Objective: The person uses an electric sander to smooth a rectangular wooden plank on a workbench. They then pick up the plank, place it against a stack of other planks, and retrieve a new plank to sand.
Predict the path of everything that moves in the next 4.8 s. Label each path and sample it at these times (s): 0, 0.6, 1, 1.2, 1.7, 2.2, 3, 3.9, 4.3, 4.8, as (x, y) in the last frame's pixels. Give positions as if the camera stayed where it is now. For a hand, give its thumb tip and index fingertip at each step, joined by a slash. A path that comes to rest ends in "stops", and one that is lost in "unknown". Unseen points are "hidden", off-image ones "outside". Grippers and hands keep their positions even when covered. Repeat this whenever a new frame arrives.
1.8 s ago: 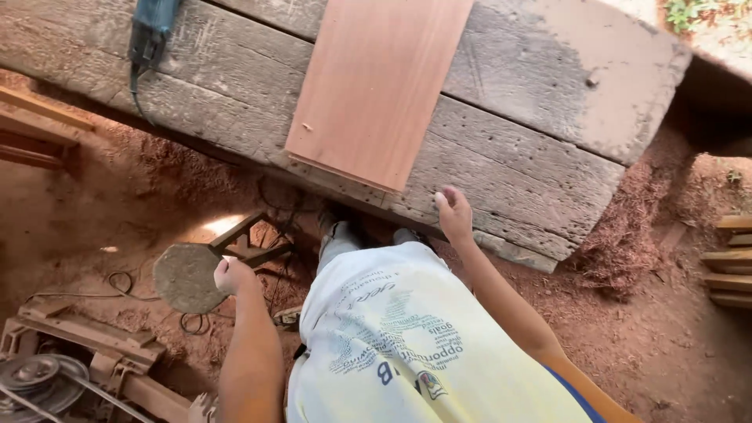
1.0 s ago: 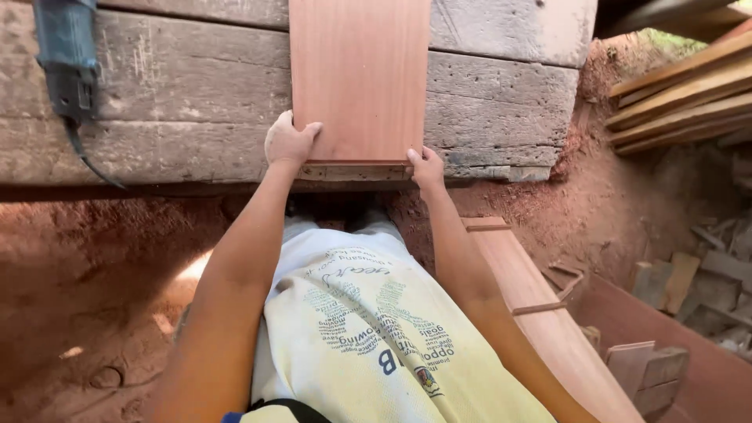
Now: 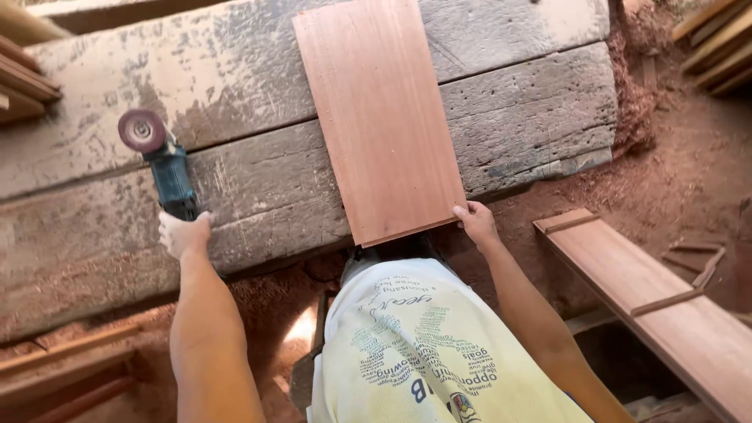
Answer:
blue electric disc sander: (167, 170) (192, 174) (373, 161) (479, 171) (546, 174) (540, 168) (472, 219) (407, 230) (388, 237) (381, 235)
left hand: (205, 212)/(157, 211) (237, 190)/(233, 194) (402, 226)/(386, 198) (463, 239)/(443, 207) (497, 245)/(501, 242) (483, 244)/(480, 233) (463, 204)/(474, 218) (401, 222)/(418, 226) (383, 228)/(402, 231) (371, 228)/(390, 236)
right hand: (455, 206)/(457, 203) (459, 202)/(482, 190) (410, 173)/(381, 167) (493, 163)/(464, 153) (576, 169)/(523, 162) (527, 176)/(524, 161) (462, 221)/(478, 194) (407, 236)/(417, 202) (388, 241)/(398, 205) (376, 244)/(388, 208)

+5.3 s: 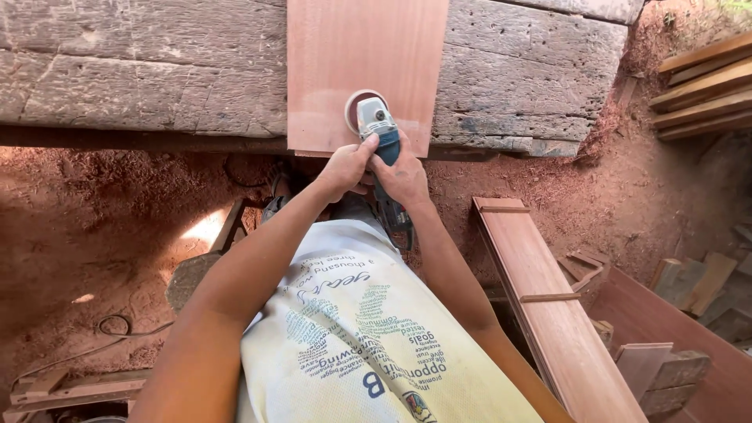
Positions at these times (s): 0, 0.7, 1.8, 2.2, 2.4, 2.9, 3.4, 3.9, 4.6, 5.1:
blue electric disc sander: (384, 153) (418, 161) (426, 173) (393, 166) (355, 160) (417, 159) (441, 164) (462, 159) (387, 143) (347, 142)
left hand: (373, 137)/(381, 159) (414, 143)/(413, 168) (421, 163)/(411, 186) (380, 162)/(384, 179) (341, 155)/(354, 169) (405, 150)/(409, 167) (433, 154)/(432, 173) (463, 149)/(443, 166) (379, 135)/(384, 155) (332, 132)/(346, 151)
right hand: (367, 153)/(395, 128) (405, 161)/(433, 139) (415, 175)/(439, 150) (384, 171)/(407, 140) (346, 170)/(369, 131) (409, 164)/(429, 131) (430, 168)/(454, 139) (457, 155)/(479, 138) (376, 147)/(392, 119) (332, 146)/(345, 112)

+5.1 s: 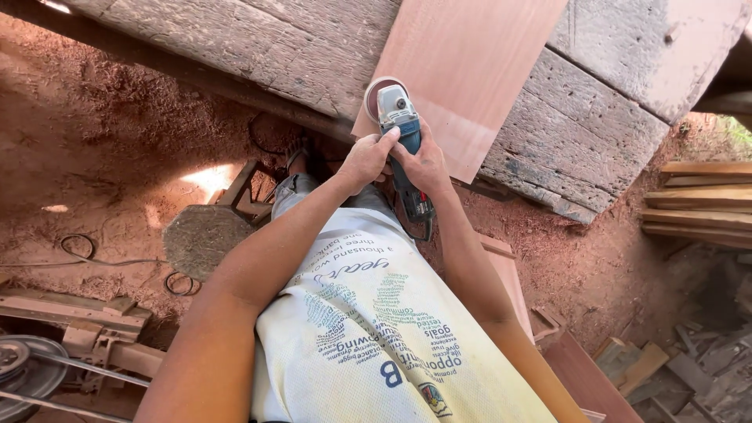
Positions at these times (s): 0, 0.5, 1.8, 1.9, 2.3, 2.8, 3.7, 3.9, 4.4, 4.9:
blue electric disc sander: (404, 143) (410, 114) (480, 161) (484, 162) (502, 180) (483, 178) (417, 139) (406, 129) (449, 138) (493, 166)
left hand: (395, 130)/(396, 151) (402, 92)/(405, 119) (482, 145)/(471, 167) (486, 148)/(474, 170) (505, 164)/(487, 174) (490, 163)/(476, 185) (414, 124)/(409, 144) (401, 115)/(398, 135) (448, 120)/(438, 143) (498, 151)/(483, 170)
right hand: (391, 142)/(412, 115) (394, 108)/(419, 84) (473, 156)/(495, 139) (477, 158)/(494, 142) (503, 174)/(511, 168) (478, 172)/(491, 161) (408, 137)/(436, 112) (396, 127)/(426, 104) (442, 131)/(466, 111) (486, 163)/(504, 149)

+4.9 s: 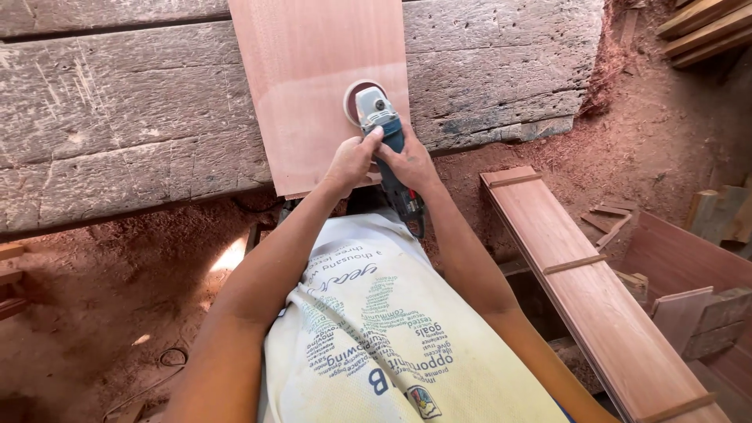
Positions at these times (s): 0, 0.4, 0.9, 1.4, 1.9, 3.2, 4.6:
blue electric disc sander: (387, 143) (421, 142) (427, 157) (383, 160) (389, 158) (293, 165) (340, 115)
left hand: (378, 130)/(383, 150) (416, 130)/(417, 153) (425, 146)/(416, 174) (371, 152)/(378, 168) (377, 149)/(386, 166) (273, 168)/(294, 178) (320, 101)/(337, 122)
right hand: (374, 146)/(390, 120) (410, 145)/(426, 120) (417, 157)/(431, 137) (373, 162)/(390, 130) (378, 164)/(395, 128) (280, 176)/(299, 134) (322, 114)/(339, 85)

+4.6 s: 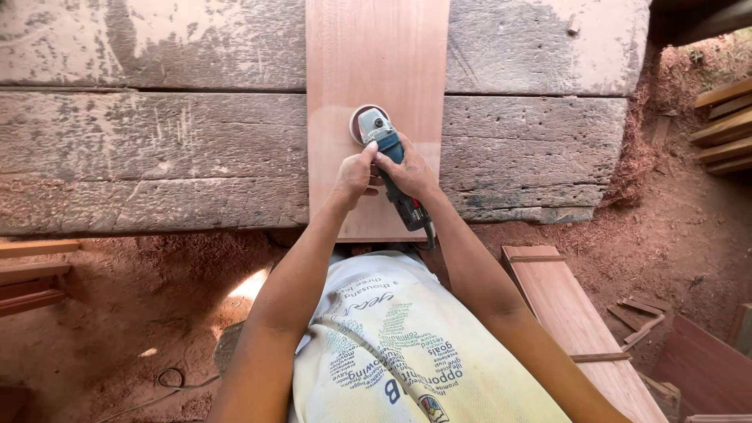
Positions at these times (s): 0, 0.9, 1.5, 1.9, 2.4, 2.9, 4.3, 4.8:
blue electric disc sander: (389, 157) (462, 173) (437, 175) (403, 171) (354, 169) (357, 166) (437, 194) (361, 180)
left hand: (374, 144)/(384, 163) (460, 152)/(458, 176) (431, 153)/(428, 181) (390, 154)/(395, 176) (336, 155)/(349, 173) (338, 150)/(349, 170) (428, 178)/(425, 199) (342, 171)/(357, 187)
right hand: (375, 155)/(392, 133) (457, 164)/(467, 154) (430, 166)/(441, 157) (391, 167)/(405, 160) (340, 165)/(354, 147) (342, 162)/(359, 145) (430, 188)/(433, 180) (349, 181)/(359, 157)

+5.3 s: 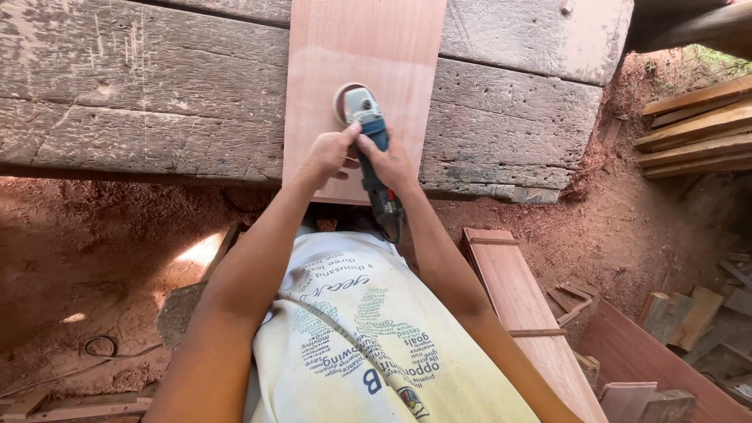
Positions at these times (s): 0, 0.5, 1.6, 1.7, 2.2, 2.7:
blue electric disc sander: (371, 141) (420, 152) (326, 106) (330, 104) (374, 107) (422, 119)
left hand: (356, 124)/(362, 147) (416, 136)/(408, 160) (303, 86)/(318, 109) (311, 79)/(324, 104) (363, 81)/(368, 109) (415, 95)/(412, 120)
right hand: (359, 138)/(369, 127) (413, 146)/(416, 140) (307, 99)/(322, 87) (314, 93)/(328, 81) (365, 94)/(377, 86) (417, 106)/(423, 97)

